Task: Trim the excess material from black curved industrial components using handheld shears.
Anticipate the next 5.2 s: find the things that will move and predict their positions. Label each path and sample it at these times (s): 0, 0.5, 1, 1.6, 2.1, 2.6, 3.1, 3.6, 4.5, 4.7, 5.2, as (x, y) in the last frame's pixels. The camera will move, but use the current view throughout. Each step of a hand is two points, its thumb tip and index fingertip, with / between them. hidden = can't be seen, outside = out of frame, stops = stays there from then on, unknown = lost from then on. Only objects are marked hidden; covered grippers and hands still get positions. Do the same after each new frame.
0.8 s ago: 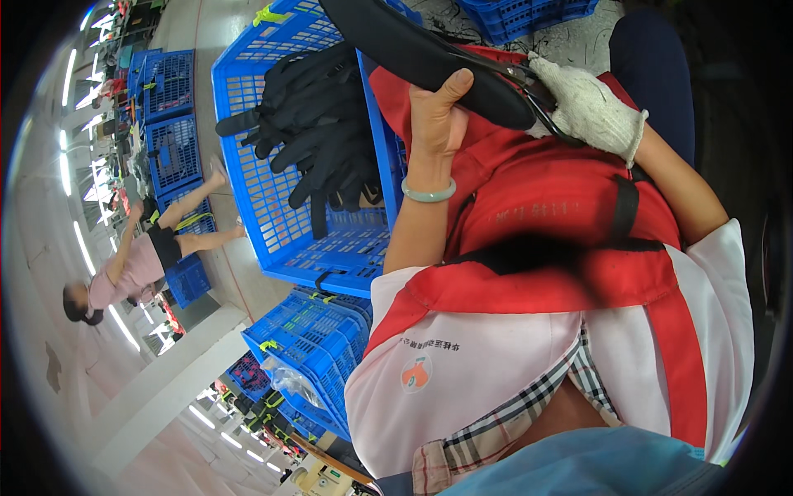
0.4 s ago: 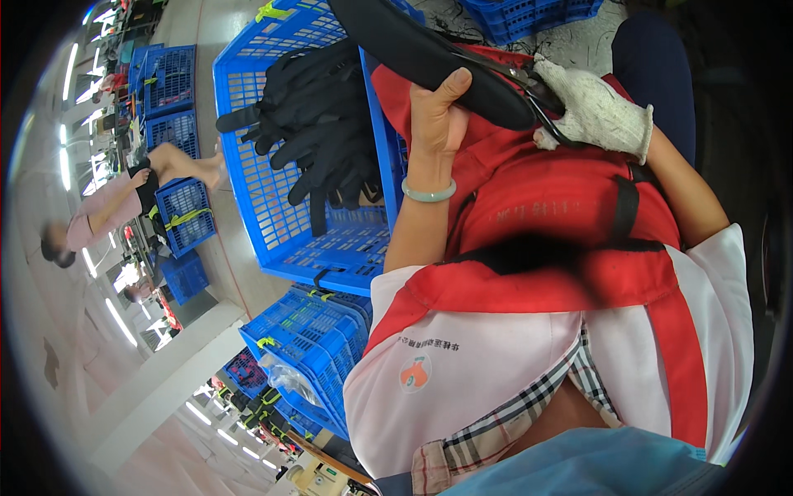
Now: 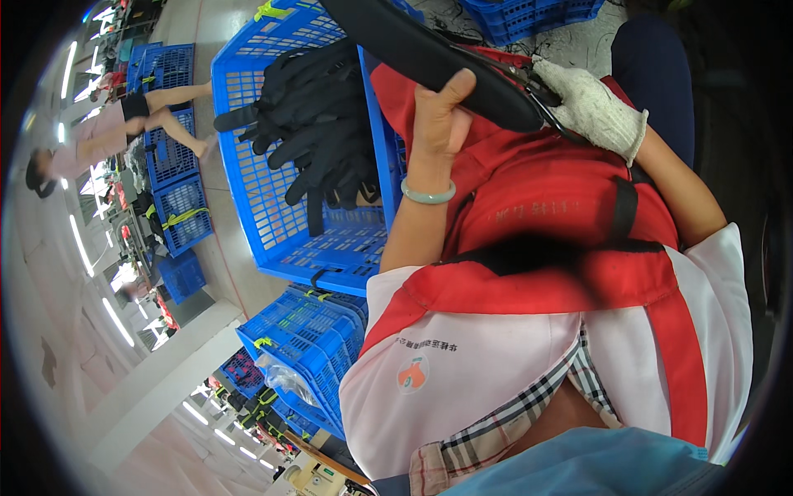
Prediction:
black curved padded strap: (392, 35) (399, 29) (404, 36) (411, 37) (421, 43) (434, 46) (454, 68) (426, 104) (461, 68) (464, 74) (475, 81)
metal shears: (528, 87) (525, 79) (523, 73) (515, 65) (516, 67) (516, 63) (525, 74) (510, 77) (515, 60) (506, 58) (513, 61)
left hand: (469, 76)/(452, 51) (466, 67)/(450, 44) (445, 53)/(436, 37) (462, 58)/(447, 36) (440, 53)/(436, 39) (461, 57)/(456, 38) (465, 82)/(480, 80) (402, 79)/(398, 61) (451, 55)/(429, 29) (451, 56)/(431, 38) (460, 64)/(437, 43)
right hand: (534, 117)/(531, 74) (537, 112)/(534, 74) (529, 102)/(534, 81) (529, 97)/(530, 67) (527, 94)/(527, 65) (525, 90)/(520, 56) (528, 103)/(537, 90) (519, 111)/(521, 82) (533, 89)/(521, 52) (535, 84)/(522, 46) (531, 90)/(523, 59)

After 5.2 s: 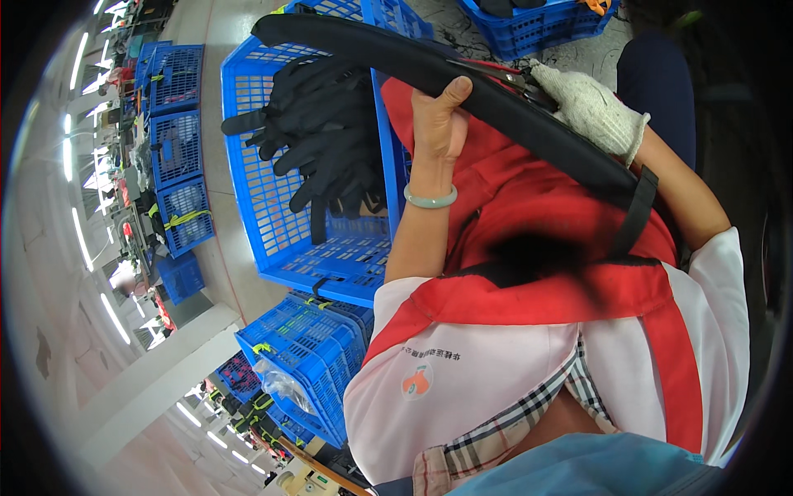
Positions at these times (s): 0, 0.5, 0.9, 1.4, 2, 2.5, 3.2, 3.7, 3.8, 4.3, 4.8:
black curved padded strap: (483, 99) (484, 104) (495, 112) (493, 112) (498, 119) (498, 119) (493, 112) (492, 114) (494, 114) (508, 120) (517, 117)
metal shears: (520, 79) (510, 79) (511, 81) (505, 77) (501, 76) (499, 73) (487, 60) (466, 51) (464, 50) (467, 52) (478, 54)
left hand: (470, 81)/(447, 60) (444, 73)/(442, 62) (459, 83)/(449, 67) (452, 78)/(440, 62) (441, 74)/(426, 56) (407, 63)/(406, 49) (410, 59)/(398, 45) (393, 54)/(384, 41) (399, 55)/(389, 40) (396, 59)/(406, 48) (410, 53)/(421, 44)
right hand: (537, 109)/(530, 77) (526, 101)/(518, 77) (523, 104)/(517, 77) (516, 101)/(513, 75) (519, 99)/(511, 69) (510, 96)/(507, 73) (496, 76)/(490, 52) (474, 68)/(475, 47) (470, 66)/(473, 47) (480, 75)/(472, 42) (481, 71)/(479, 62)

